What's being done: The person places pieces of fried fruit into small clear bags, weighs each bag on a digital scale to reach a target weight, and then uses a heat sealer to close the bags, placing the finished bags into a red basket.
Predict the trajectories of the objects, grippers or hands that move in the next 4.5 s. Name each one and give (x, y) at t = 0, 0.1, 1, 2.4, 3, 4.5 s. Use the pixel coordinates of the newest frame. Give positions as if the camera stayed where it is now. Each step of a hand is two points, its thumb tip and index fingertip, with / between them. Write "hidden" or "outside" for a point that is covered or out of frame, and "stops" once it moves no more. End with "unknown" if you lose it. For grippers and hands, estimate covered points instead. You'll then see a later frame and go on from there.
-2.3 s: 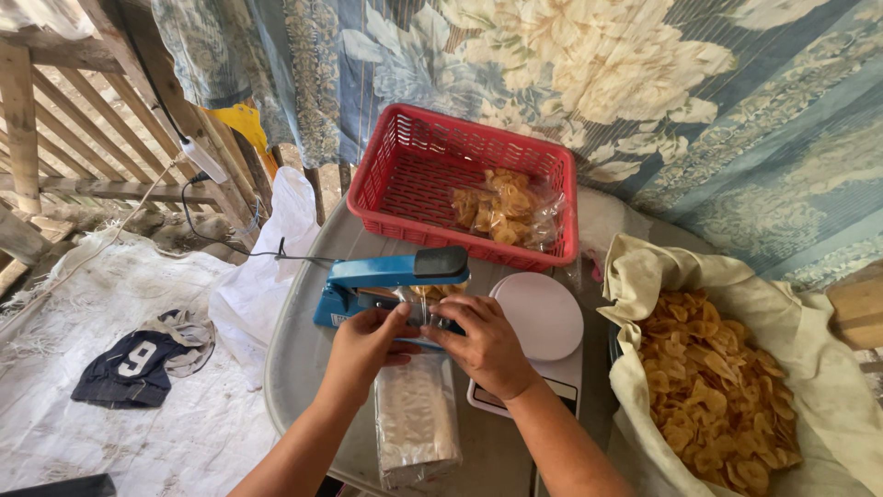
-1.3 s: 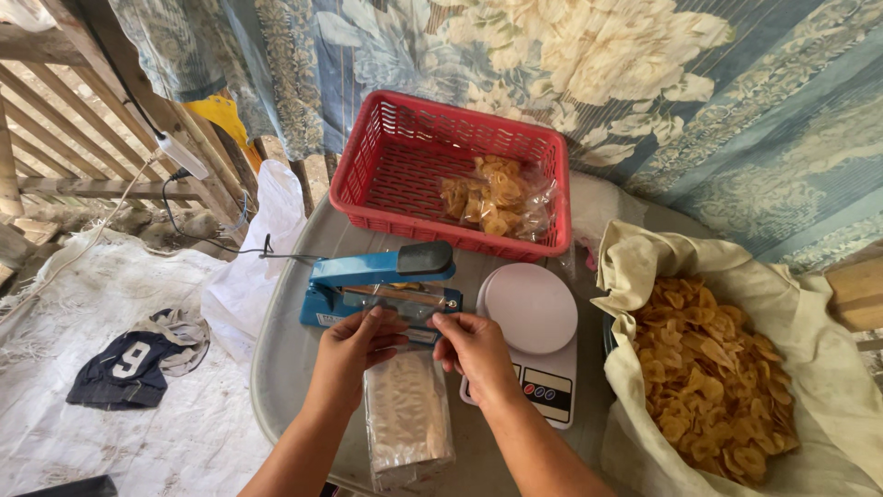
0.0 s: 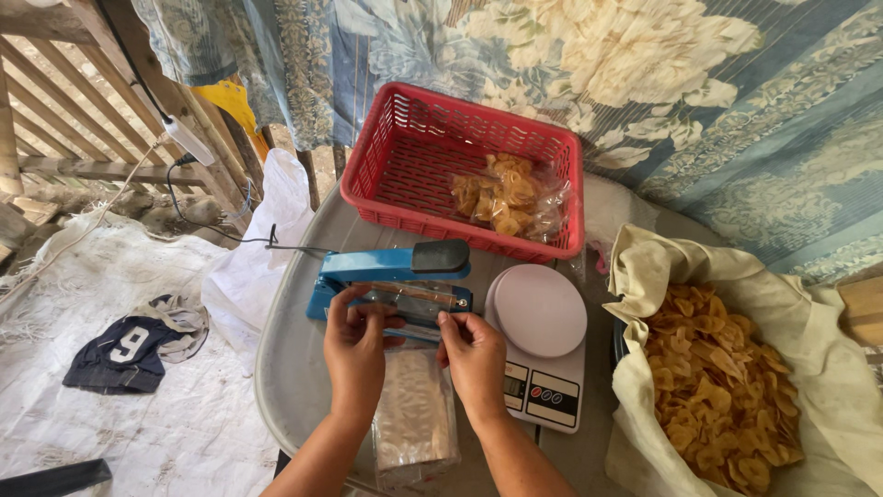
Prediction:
small clear bag of fried chips: (411, 306) (412, 306) (418, 304) (414, 258) stops
left hand: (378, 307)/(371, 290) (376, 310)/(375, 289) (402, 312)/(403, 301) (403, 307)/(397, 304) (397, 313)/(375, 304) (406, 312)/(417, 315)
right hand: (440, 315)/(435, 328) (440, 317)/(436, 330) (440, 313)/(434, 325) (449, 295)/(445, 270) stops

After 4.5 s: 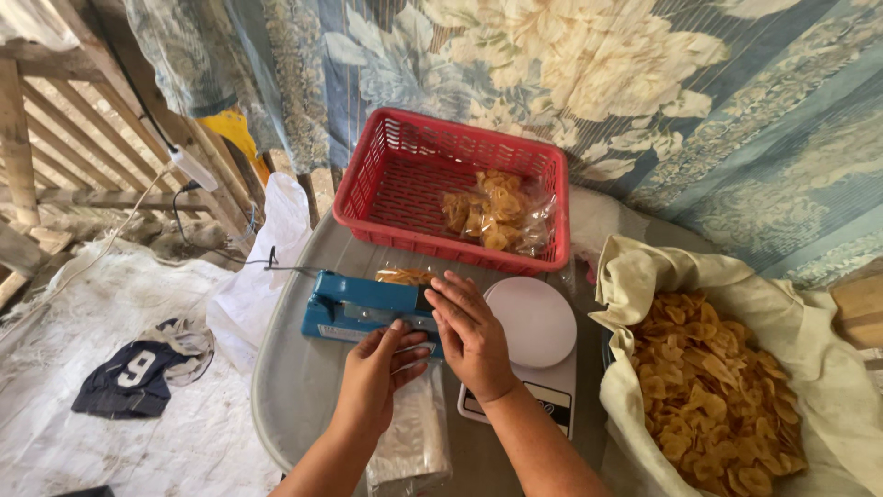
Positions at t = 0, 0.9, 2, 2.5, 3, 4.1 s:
small clear bag of fried chips: (404, 279) (402, 278) (443, 312) (515, 360) (499, 388) (474, 389)
left hand: (396, 327)/(408, 330) (403, 322)/(413, 325) (454, 324)/(461, 333) (513, 365)/(500, 303) (491, 371)/(505, 357) (462, 363)/(473, 355)
right hand: (436, 311)/(427, 290) (437, 309)/(427, 288) (465, 353)/(474, 293) (513, 379)/(510, 342) (509, 383)/(508, 362) (496, 368)/(486, 357)

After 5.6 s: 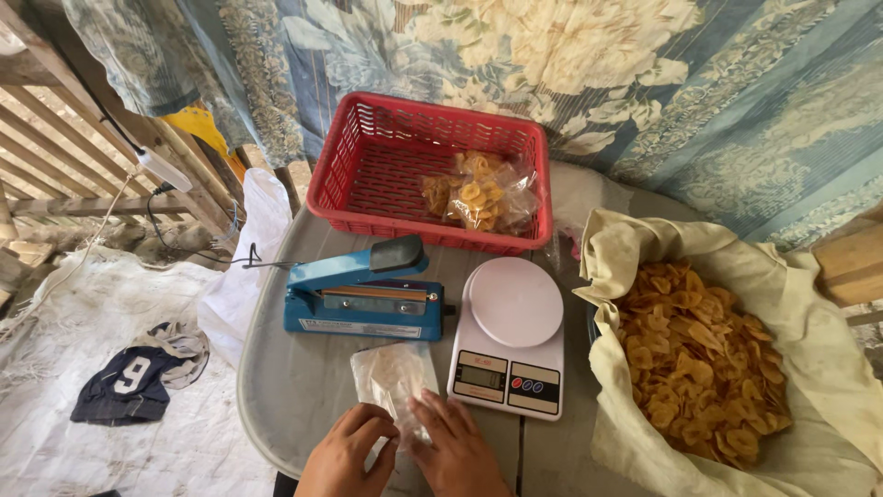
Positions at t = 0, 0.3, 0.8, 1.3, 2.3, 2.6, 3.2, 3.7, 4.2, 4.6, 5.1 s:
small clear plastic bag: (399, 395) (400, 393) (503, 409) (524, 389) (517, 353) (510, 349) (547, 312) (594, 339) (606, 366) (713, 347) (717, 333)
handful of fried chips: hidden hidden hidden hidden hidden hidden hidden hidden (689, 390) (779, 344) (763, 324)
left hand: (393, 444)/(394, 431) (400, 485)/(415, 414) (462, 419)/(467, 421) (496, 384)/(486, 391) (507, 374)/(496, 384) (501, 361)/(474, 377) (532, 317)/(547, 304) (585, 336)/(609, 315) (598, 360)/(624, 334) (702, 355)/(724, 322) (732, 336)/(733, 299)
right hand: (409, 447)/(408, 430) (412, 457)/(425, 453) (557, 406)/(551, 394) (542, 410)/(577, 383) (492, 406)/(508, 365) (517, 379)/(525, 364) (659, 352)/(660, 321) (680, 436)/(668, 376) (672, 397)/(684, 373) (790, 360)/(783, 331) (776, 340)/(778, 313)

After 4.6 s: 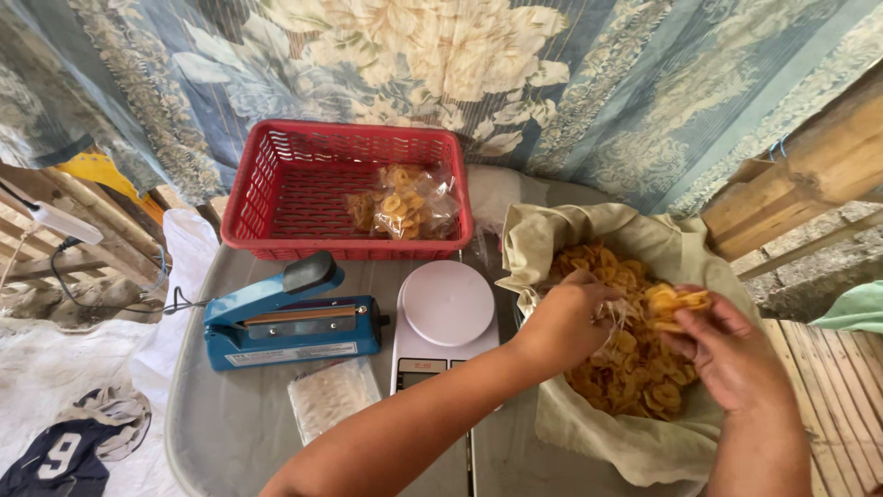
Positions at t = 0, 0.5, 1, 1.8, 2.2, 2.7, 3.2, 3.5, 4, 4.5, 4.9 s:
small clear plastic bag: (614, 318) (623, 305) (601, 288) (623, 308) (602, 287) (599, 299) (601, 291) (575, 296) (563, 303) (553, 291) (482, 276)
handful of fried chips: (673, 305) (655, 290) (656, 289) hidden hidden hidden hidden hidden hidden hidden hidden
few fried chips: hidden hidden hidden hidden hidden (642, 320) (626, 283) hidden hidden hidden hidden
left hand: (607, 326)/(619, 293) (633, 305)/(630, 272) (640, 306)/(638, 272) (655, 291)/(649, 254) (615, 268)/(611, 244) (608, 302)/(597, 269) (599, 297)/(602, 273) (575, 277)/(592, 272) (581, 247)/(581, 252) (540, 243)/(537, 248) (461, 231)/(467, 232)
right hand: (683, 318)/(675, 294) (667, 302)/(666, 278) (652, 317)/(650, 270) (699, 289)/(695, 271) (593, 368)/(623, 339) (643, 337)/(639, 314) (629, 294)/(618, 263) (611, 308)/(591, 282) (610, 325)/(619, 309) (587, 304)/(600, 299) (528, 270)/(534, 261)

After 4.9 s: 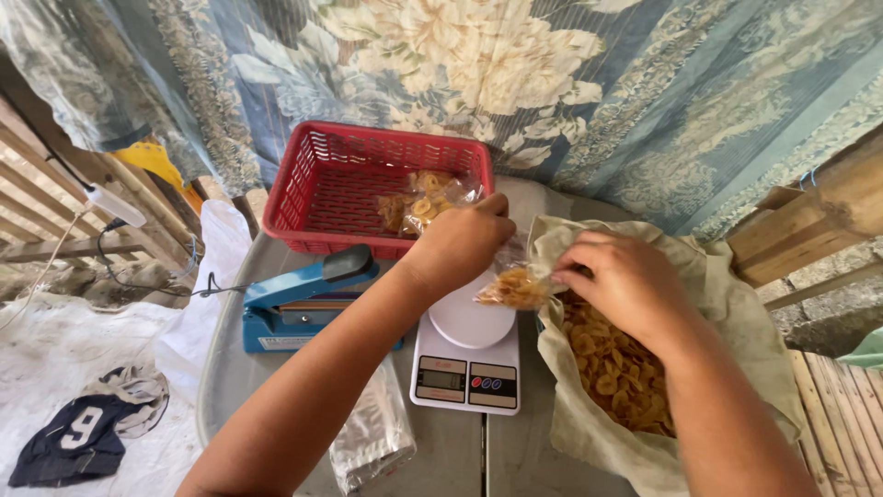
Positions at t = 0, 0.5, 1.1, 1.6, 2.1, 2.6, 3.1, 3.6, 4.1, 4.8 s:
small clear plastic bag: (515, 283) (472, 305) stops
fried fruit chip: hidden hidden hidden hidden (595, 353) (503, 367) hidden hidden hidden hidden
left hand: (495, 239)/(500, 241) (435, 356)/(444, 340) (403, 388)/(439, 352) (425, 389)/(458, 360) (421, 377)/(449, 345) (414, 393)/(440, 359) (450, 402)/(466, 362) (428, 403)/(437, 385) (399, 407)/(411, 382) (453, 387)/(469, 342)
right hand: (558, 281)/(564, 273) (518, 360)/(506, 343) outside/(511, 478) (605, 390)/(600, 374) (599, 361)/(614, 356) (503, 343)/(507, 334) (506, 389)/(512, 368) (587, 379)/(595, 371) (532, 383)/(527, 365) (500, 351)/(496, 338)

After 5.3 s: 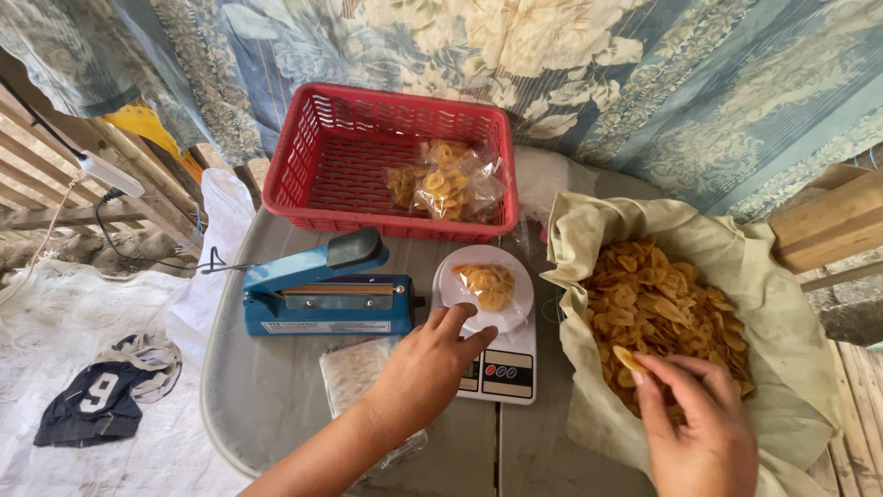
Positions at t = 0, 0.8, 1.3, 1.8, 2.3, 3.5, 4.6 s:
small clear plastic bag: (486, 286) (487, 286) (458, 385) (461, 352) (470, 380) (447, 365) (436, 388)
left hand: (449, 366)/(490, 327) (463, 349)/(480, 324) (449, 364)/(440, 351) (441, 323)/(419, 250) (460, 386)/(480, 354) (416, 342)/(436, 336) (417, 351)/(427, 353)
right hand: (638, 373)/(648, 351) (525, 354)/(507, 321) (503, 383)/(515, 367) (499, 317)/(491, 305) (498, 343)/(483, 336) (493, 343)/(481, 329) (482, 348)/(482, 314)

